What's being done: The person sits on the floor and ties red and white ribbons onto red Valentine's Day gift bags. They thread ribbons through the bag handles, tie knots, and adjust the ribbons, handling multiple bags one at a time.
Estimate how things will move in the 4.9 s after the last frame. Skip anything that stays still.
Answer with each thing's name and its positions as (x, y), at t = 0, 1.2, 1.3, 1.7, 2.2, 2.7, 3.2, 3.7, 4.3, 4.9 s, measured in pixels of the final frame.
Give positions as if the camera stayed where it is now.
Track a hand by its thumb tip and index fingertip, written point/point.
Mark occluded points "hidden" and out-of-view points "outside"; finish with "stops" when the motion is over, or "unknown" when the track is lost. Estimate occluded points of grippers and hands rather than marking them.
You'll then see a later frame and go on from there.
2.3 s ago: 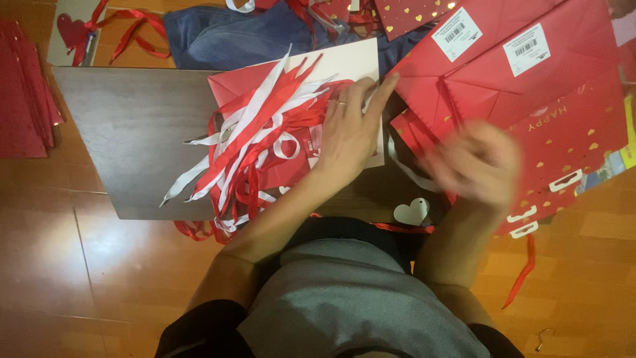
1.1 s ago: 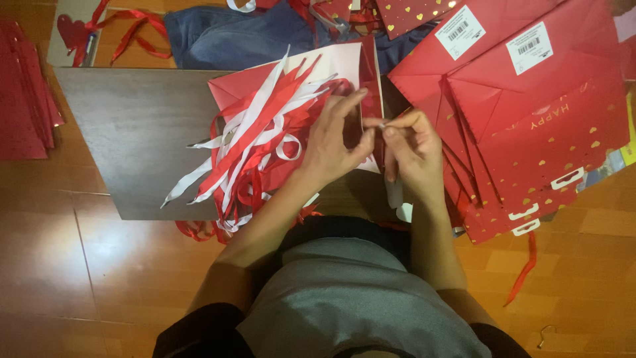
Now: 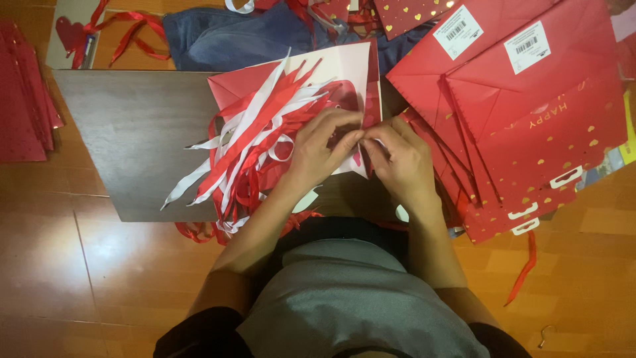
white and red 'Packed with Love' gift bag: (300, 114) (304, 119) (303, 121) (299, 130) (300, 132) (297, 134) (295, 134) (294, 133) (295, 133) (307, 132)
white ribbon: (362, 139) (354, 134) (350, 130) (356, 145) (353, 144) (351, 147) (349, 146) (347, 144) (354, 149) (361, 150)
left hand: (361, 134)/(357, 113) (319, 106)/(308, 90) (333, 100)/(323, 77) (358, 108)/(362, 87) (349, 108)/(349, 94) (343, 108)/(346, 91) (340, 105)/(343, 71) (340, 103)/(342, 74) (348, 116)/(361, 90) (358, 122)/(366, 101)
right hand: (366, 142)/(367, 135) (374, 134)/(375, 133) (373, 134)/(374, 130) (366, 119)/(372, 90) (364, 112)/(363, 99) (360, 116)/(362, 95) (362, 114)/(361, 92) (361, 114)/(362, 92) (368, 115)/(363, 96) (377, 116)/(368, 106)

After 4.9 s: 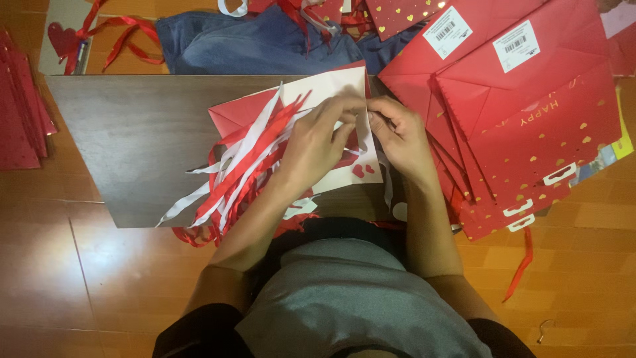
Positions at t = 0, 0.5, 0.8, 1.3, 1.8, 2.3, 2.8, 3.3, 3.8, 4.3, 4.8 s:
white and red 'Packed with Love' gift bag: (300, 133) (301, 135) (301, 134) (300, 137) (290, 134) (306, 132) (336, 118) (383, 116) (361, 113) (303, 93) (304, 88)
white ribbon: (354, 150) (357, 152) (356, 149) (363, 156) (358, 147) (363, 161) (407, 123) (460, 149) hidden hidden hidden
left hand: (351, 123)/(358, 101) (354, 118)/(361, 98) (369, 122)/(352, 78) (356, 119)/(347, 77) (341, 124)/(342, 70) (355, 136)/(354, 81) (317, 102)/(304, 70) (325, 103)/(298, 58) (329, 178)/(326, 169) (379, 151)/(362, 90) (361, 112)/(360, 85)
right hand: (370, 117)/(361, 107) (368, 116)/(364, 111) (370, 119)/(366, 110) (424, 114)/(417, 110) (374, 157)/(367, 163) (352, 170)/(357, 126) (412, 132)/(411, 128) (456, 151)/(461, 140) (453, 119)/(463, 114) (373, 133)/(371, 119) (333, 208)/(328, 184)

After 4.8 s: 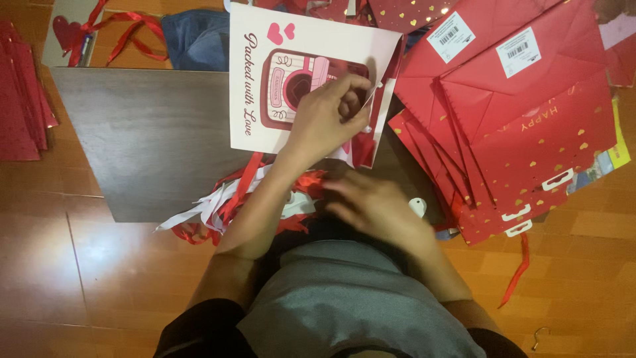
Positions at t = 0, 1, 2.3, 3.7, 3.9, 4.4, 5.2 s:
white and red 'Packed with Love' gift bag: (311, 87) (311, 87) (316, 86) (318, 85) (318, 85) (311, 89) (304, 99)
red ribbon: (311, 182) (355, 160) (349, 172) (359, 169) (359, 169) (351, 154) (352, 141)
left hand: (367, 113)/(366, 86) (370, 110)/(359, 107) (360, 127)/(358, 123) (356, 133)/(362, 121) (357, 128)/(358, 121) (351, 106)/(352, 106) (312, 76)/(319, 70)
right hand: (335, 209)/(331, 184) (390, 125)/(399, 116) (360, 137)/(366, 133) (368, 135)/(374, 131) (369, 134)/(375, 129) (378, 121)/(385, 105) (370, 123)/(374, 109)

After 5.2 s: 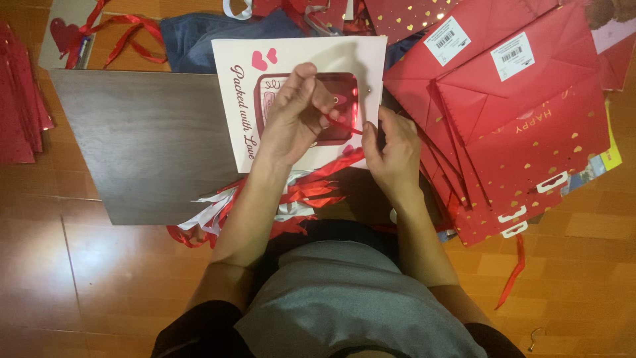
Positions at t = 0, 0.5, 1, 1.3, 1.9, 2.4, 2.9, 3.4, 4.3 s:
red ribbon: (350, 144) (350, 144) (352, 148) (352, 150) (353, 159) stops
left hand: (310, 80)/(317, 75) (354, 93)/(360, 92) (366, 91)/(370, 81) (369, 89)/(370, 81) (388, 95)/(387, 82) (373, 89)/(374, 77) (363, 89)/(368, 79) (368, 92)/(375, 80) (365, 87)/(367, 79)
right hand: (367, 126)/(371, 113) (367, 126)/(370, 114) (366, 128)/(370, 117) (366, 128)/(370, 115) (365, 128)/(371, 112) (366, 128)/(372, 112) (368, 127)/(373, 113) (367, 129)/(372, 113) (368, 126)/(376, 98)

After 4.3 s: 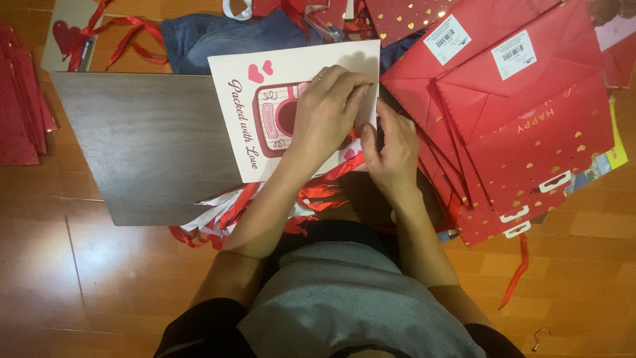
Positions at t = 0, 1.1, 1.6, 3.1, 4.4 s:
white and red 'Packed with Love' gift bag: (299, 110) (299, 111) (300, 112) (319, 111) (316, 108)
white ribbon: hidden hidden hidden (384, 122) (385, 94)
red ribbon: (354, 159) (353, 162) (355, 157) (392, 103) hidden
left hand: (362, 89)/(363, 81) (363, 94)/(369, 85) (355, 87)/(364, 75) (367, 96)/(351, 85) (363, 186)/(358, 181)
right hand: (366, 128)/(373, 100) (367, 128)/(374, 100) (369, 127)/(374, 99) (438, 110)/(441, 105) (393, 137)/(378, 105)

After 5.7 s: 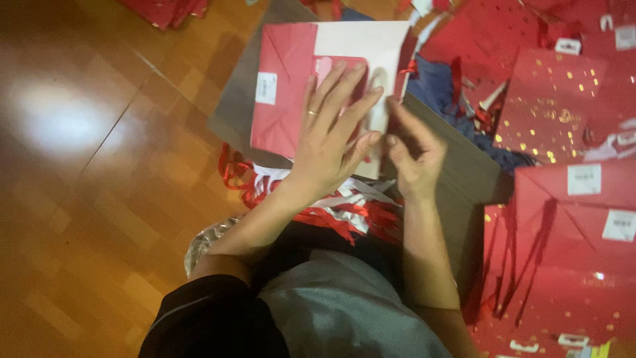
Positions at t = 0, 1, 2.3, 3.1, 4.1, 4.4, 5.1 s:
white and red 'Packed with Love' gift bag: (328, 96) (277, 111) (323, 109) stops
white ribbon: hidden hidden (467, 168) (578, 246) outside outside outside
red 'Happy' gift bag with gold hearts: (591, 273) (591, 273) (591, 273) (591, 273) (591, 273) (624, 245) (625, 258)
bunch of red and white ribbons: (318, 204) (318, 204) (389, 183) (401, 192) (425, 202) stops
left hand: (379, 132)/(375, 90) (343, 114)/(324, 65) (456, 211)/(460, 145) (447, 221)/(464, 166) (579, 314)/(631, 300) (610, 297)/(604, 289) (615, 303)/(610, 299)
right hand: (391, 137)/(397, 104) (310, 124)/(316, 64) (498, 183)/(509, 169) outside outside (635, 333)/outside (600, 314)/(612, 322)

